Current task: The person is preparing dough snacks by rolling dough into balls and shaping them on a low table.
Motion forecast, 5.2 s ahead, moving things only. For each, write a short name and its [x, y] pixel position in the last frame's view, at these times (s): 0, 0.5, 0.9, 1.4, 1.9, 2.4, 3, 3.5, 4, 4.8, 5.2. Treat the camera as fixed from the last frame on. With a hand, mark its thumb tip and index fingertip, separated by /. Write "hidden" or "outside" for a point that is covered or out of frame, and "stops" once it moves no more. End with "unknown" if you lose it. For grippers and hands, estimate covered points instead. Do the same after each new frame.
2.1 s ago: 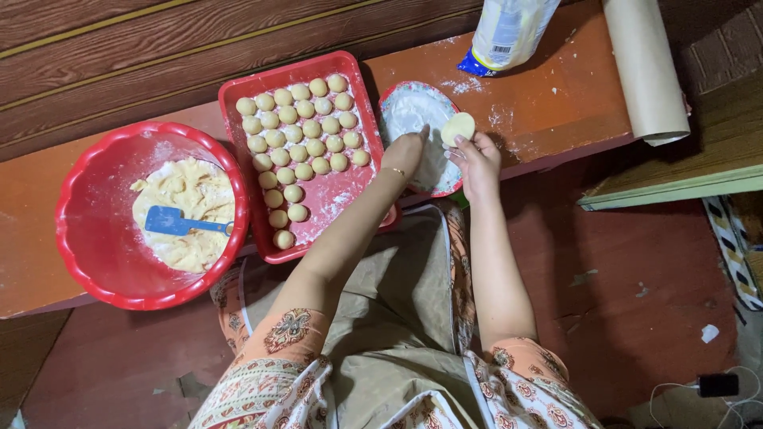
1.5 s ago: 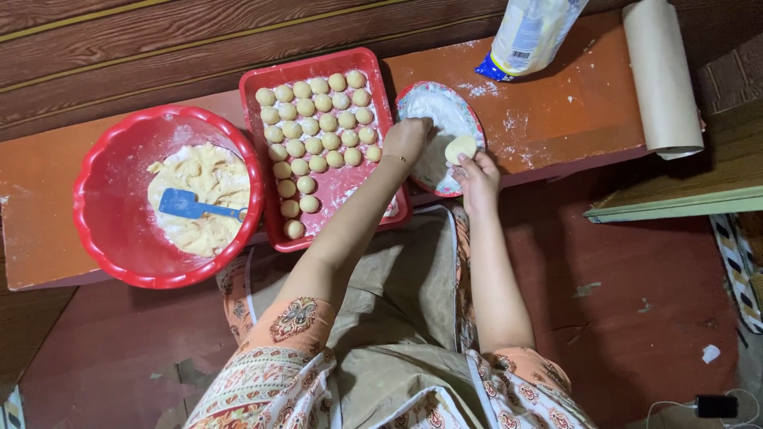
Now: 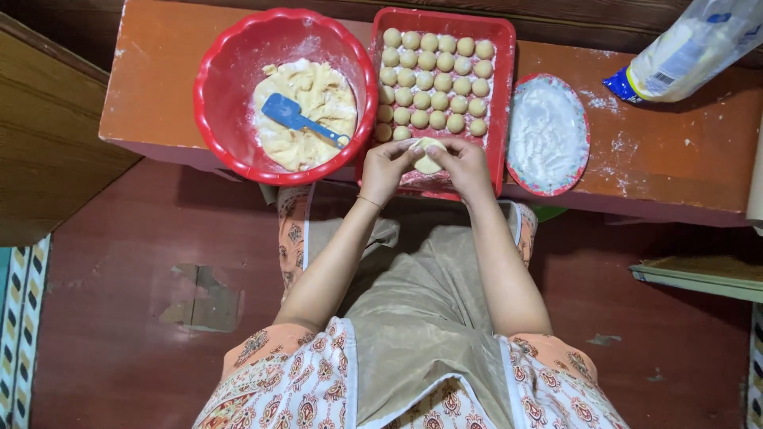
small piece of pale dough: [428, 156] [419, 157] [419, 156] [429, 151] [412, 151] [430, 144] [427, 140] [419, 132] [429, 149] [425, 141] [423, 152]
left hand: [419, 148]/[416, 142] [421, 148]/[418, 145] [420, 143]/[417, 139] [424, 150]/[418, 139] [423, 135]/[421, 135] [424, 146]/[416, 139] [424, 139]/[419, 129] [421, 136]/[419, 133] [412, 136]/[422, 146] [423, 137]/[427, 129] [394, 109]/[409, 101]
right hand: [428, 148]/[431, 139] [428, 143]/[430, 138] [426, 148]/[432, 141] [439, 136]/[441, 133] [423, 159]/[416, 152] [441, 132]/[456, 126] [435, 141]/[443, 129] [426, 163]/[415, 155] [418, 162]/[426, 139] [412, 162]/[422, 128] [399, 148]/[394, 118]

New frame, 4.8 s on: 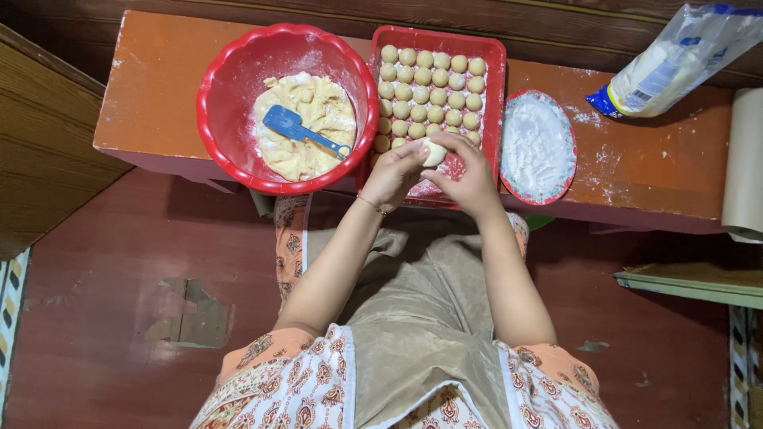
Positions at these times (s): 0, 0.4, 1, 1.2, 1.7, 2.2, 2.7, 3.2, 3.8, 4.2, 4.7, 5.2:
small piece of pale dough: [432, 153] [430, 164] [428, 182] [428, 182] [429, 181] [433, 192] hidden hidden [449, 188] [448, 186] [425, 192] [431, 192]
left hand: [430, 149]/[433, 140] [402, 120]/[415, 112] [438, 139]/[443, 127] [452, 164]/[446, 141] [421, 137]/[423, 114] [423, 157]/[421, 128] [429, 163]/[425, 130] [424, 146]/[403, 109] [448, 180]/[444, 136] [448, 178]/[442, 136] [419, 146]/[402, 112] [457, 186]/[449, 146]
right hand: [419, 173]/[430, 140] [408, 159]/[403, 129] [436, 164]/[430, 130] [467, 132]/[474, 101] [454, 157]/[456, 125] [447, 165]/[441, 129] [456, 148]/[475, 122] [471, 146]/[466, 111] [485, 138]/[467, 111] [462, 140]/[445, 137] [431, 182]/[431, 147] [492, 139]/[476, 108]

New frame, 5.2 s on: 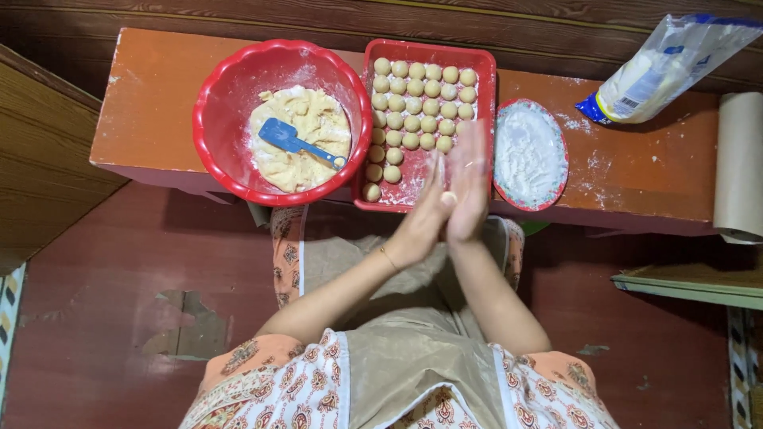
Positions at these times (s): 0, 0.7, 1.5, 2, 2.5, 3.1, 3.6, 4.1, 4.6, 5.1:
small piece of pale dough: [426, 202] [435, 201] [422, 176] [419, 179] [430, 186] [416, 188] [429, 179] [422, 184] [418, 193] [429, 180]
left hand: [452, 197]/[443, 157] [428, 177]/[427, 149] [424, 176]/[426, 166] [417, 172]/[411, 158] [431, 196]/[429, 184] [419, 178]/[418, 169] [430, 183]/[423, 153] [422, 173]/[421, 166] stops
right hand: [485, 150]/[468, 121] [466, 161]/[456, 127] [422, 180]/[436, 157] [429, 181]/[435, 166] [433, 179]/[439, 170] [430, 185]/[434, 159] [437, 174]/[443, 161] [432, 177]/[435, 168] [424, 184]/[430, 172] [436, 169]/[439, 163]

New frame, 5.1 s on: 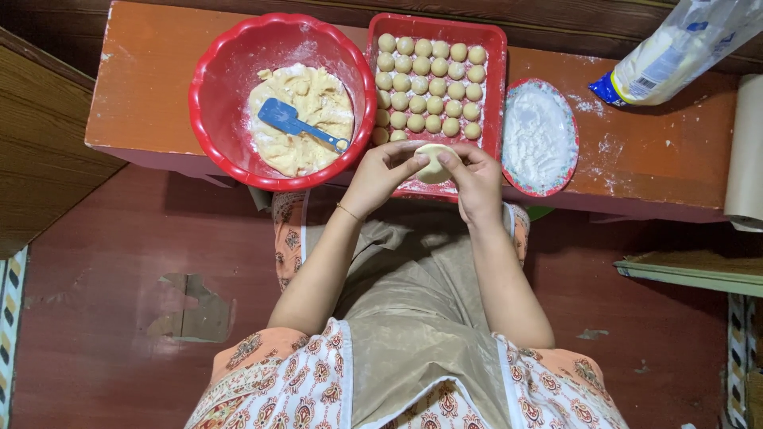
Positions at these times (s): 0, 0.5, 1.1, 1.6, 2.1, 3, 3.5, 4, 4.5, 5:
small piece of pale dough: [435, 163] [437, 160] [434, 162] [421, 168] [425, 165] [420, 168] [420, 170] [424, 171] [432, 173] [422, 177]
right hand: [442, 151]/[445, 145] [450, 150]/[453, 139] [447, 152]/[452, 142] [435, 159]/[436, 141] [438, 157]/[444, 150] [437, 154]/[437, 144] [440, 159]/[437, 142] [434, 165]/[436, 148] [449, 158]/[450, 148] [430, 167]/[429, 148]

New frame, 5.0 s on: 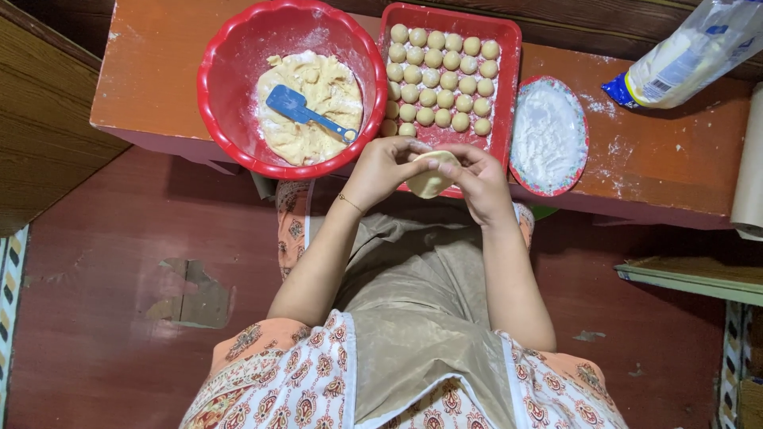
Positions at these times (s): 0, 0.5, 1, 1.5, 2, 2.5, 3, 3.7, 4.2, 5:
small piece of pale dough: [432, 173] [439, 169] [435, 170] [437, 171] [436, 172] [448, 163] [428, 158] [419, 149] [430, 154] [430, 146]
left hand: [436, 163]/[436, 149] [435, 168]/[436, 158] [435, 157]/[437, 151] [431, 149]/[437, 134] [426, 154]/[437, 135] [439, 163]/[444, 158] [429, 153]/[430, 149] [425, 153]/[422, 142] [434, 153]/[427, 137] [432, 150]/[425, 137]
right hand: [441, 163]/[440, 144] [463, 152]/[459, 141] [445, 159]/[447, 148] [447, 164]/[452, 151] [446, 165]/[451, 150] [458, 143]/[462, 131] [448, 153]/[452, 135] [431, 168]/[427, 145] [446, 157]/[448, 154] [446, 164]/[451, 145]

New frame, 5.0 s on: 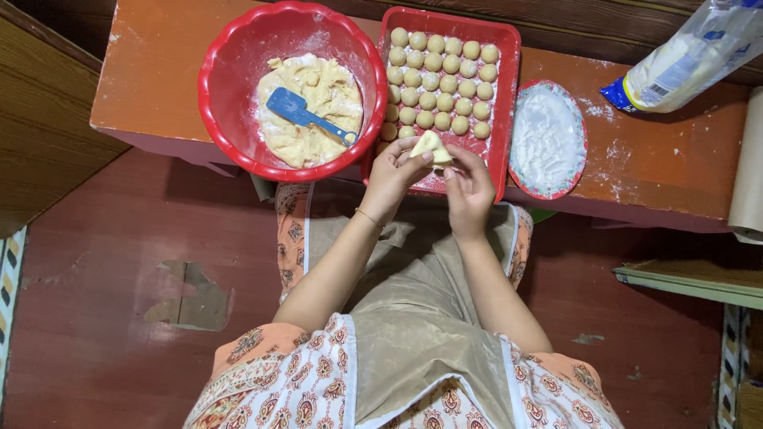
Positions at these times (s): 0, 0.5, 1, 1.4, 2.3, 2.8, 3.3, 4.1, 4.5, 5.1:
small piece of pale dough: [430, 149] [445, 154] [442, 149] [451, 152] [445, 151] [443, 150] [442, 146] [447, 153] [445, 154] [439, 157]
left hand: [433, 153]/[426, 140] [448, 162]/[435, 139] [446, 153]/[436, 138] [455, 159]/[446, 134] [447, 158]/[438, 139] [441, 153]/[432, 140] [444, 149]/[432, 135] [441, 154]/[433, 139] [441, 153]/[439, 147] [432, 154]/[436, 151]
right hand: [446, 167]/[452, 148] [459, 165]/[464, 156] [452, 162]/[465, 142] [461, 162]/[472, 155] [459, 163]/[463, 154] [456, 161]/[476, 138] [452, 159]/[460, 152] [447, 169]/[457, 134] [439, 168]/[454, 144] [429, 173]/[442, 135]

